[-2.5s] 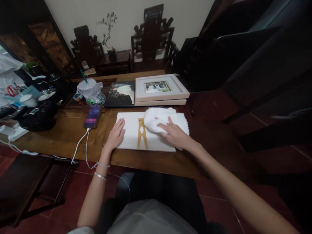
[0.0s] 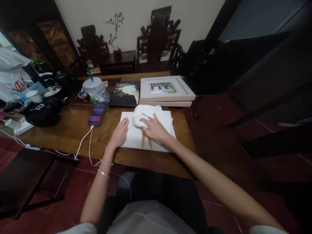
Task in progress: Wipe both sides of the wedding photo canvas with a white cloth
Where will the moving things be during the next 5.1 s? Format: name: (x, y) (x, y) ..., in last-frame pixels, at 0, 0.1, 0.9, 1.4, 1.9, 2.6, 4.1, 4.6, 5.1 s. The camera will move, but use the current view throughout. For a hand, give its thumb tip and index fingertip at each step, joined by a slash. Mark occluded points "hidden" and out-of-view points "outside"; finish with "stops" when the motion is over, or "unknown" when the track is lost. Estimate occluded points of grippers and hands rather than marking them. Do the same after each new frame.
white cloth: (152, 120) (148, 124) (137, 124) (145, 118) (148, 115) (166, 123) (177, 148) (167, 112) (179, 147)
left hand: (128, 128)/(131, 120) (128, 128)/(131, 120) (113, 121)/(119, 113) (127, 127)/(129, 120) stops
right hand: (144, 127)/(138, 125) (144, 139)/(137, 135) (132, 140)/(126, 137) (143, 124)/(141, 127) (145, 113)/(143, 117) (168, 125)/(171, 130) (179, 160)/(174, 162) (165, 111)/(164, 115) (181, 156)/(178, 158)

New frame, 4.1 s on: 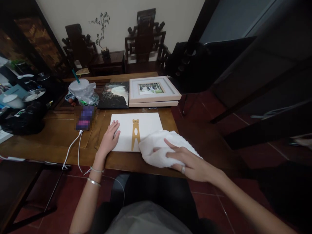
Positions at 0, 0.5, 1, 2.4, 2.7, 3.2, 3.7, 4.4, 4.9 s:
white cloth: (166, 149) (155, 114) (167, 148) (143, 134) (143, 135) (141, 136) (143, 117) (139, 122) (132, 144)
right hand: (168, 162)/(164, 163) (153, 113)/(153, 117) (170, 157)/(167, 160) (143, 152)/(130, 147) (151, 150)/(135, 147) (140, 154)/(127, 151) (138, 130)/(129, 125) (137, 136)/(130, 133) (133, 161)/(126, 162)

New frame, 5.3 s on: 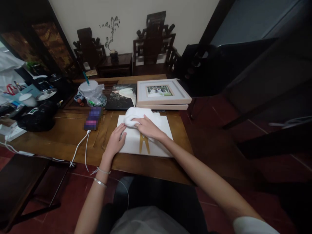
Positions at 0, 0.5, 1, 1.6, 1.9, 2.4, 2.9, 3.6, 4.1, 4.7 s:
white cloth: (142, 120) (158, 118) (173, 144) (171, 134) (173, 146) (169, 129) (167, 126) (155, 138) (148, 136) (148, 119)
right hand: (135, 124)/(127, 125) (155, 119)/(148, 120) (172, 160)/(167, 161) (169, 148)/(161, 148) (176, 157)/(171, 162) (167, 142)/(158, 141) (169, 131)/(161, 133) (161, 149)/(153, 153) (142, 155)/(134, 152) (140, 129)/(134, 126)

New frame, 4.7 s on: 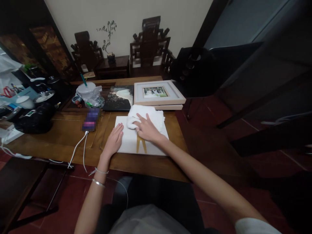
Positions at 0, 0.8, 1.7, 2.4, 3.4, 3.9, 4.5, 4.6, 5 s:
white cloth: (146, 119) (145, 121) (141, 119) (168, 134) (173, 152) (160, 119) (166, 132) (163, 122) (146, 145)
right hand: (138, 129)/(132, 127) (140, 130)/(134, 130) (134, 125)/(127, 126) (165, 148)/(157, 148) (174, 168)/(167, 170) (159, 127)/(152, 130) (169, 139)/(161, 139) (161, 127)/(152, 128) (148, 163)/(137, 163)

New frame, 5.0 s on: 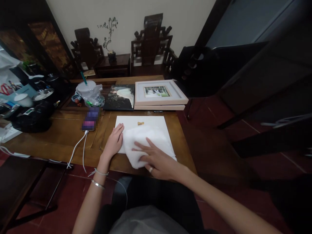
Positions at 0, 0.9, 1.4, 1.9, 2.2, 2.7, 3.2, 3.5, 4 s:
white cloth: (146, 146) (147, 148) (134, 125) (145, 123) (130, 117) (168, 134) (162, 118) (168, 135) (163, 123)
left hand: (123, 134)/(127, 126) (123, 134)/(127, 126) (113, 127)/(115, 119) (124, 134)/(126, 126) stops
right hand: (148, 164)/(138, 164) (153, 162)/(145, 166) (129, 144)/(123, 142) (142, 131)/(135, 134) (125, 121)/(120, 124) (167, 149)/(161, 151) (163, 125)/(159, 131) (166, 149)/(161, 152) (168, 128)/(170, 133)

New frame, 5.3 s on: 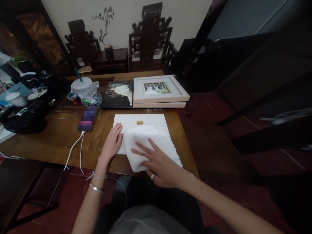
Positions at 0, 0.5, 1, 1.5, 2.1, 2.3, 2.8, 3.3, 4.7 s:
white cloth: (150, 147) (146, 120) (146, 136) (133, 137) (127, 118) (132, 117) (169, 143) (159, 118) (171, 145)
left hand: (123, 134)/(125, 126) (123, 134)/(125, 126) (123, 134)/(125, 126) (110, 129)/(114, 120) (122, 134)/(123, 126) stops
right hand: (149, 168)/(140, 168) (135, 135)/(130, 131) (142, 146)/(135, 147) (127, 158)/(121, 157) (118, 118)/(117, 123) (125, 115)/(126, 121) (168, 152)/(165, 155) (159, 117)/(161, 121) (177, 147)/(172, 146)

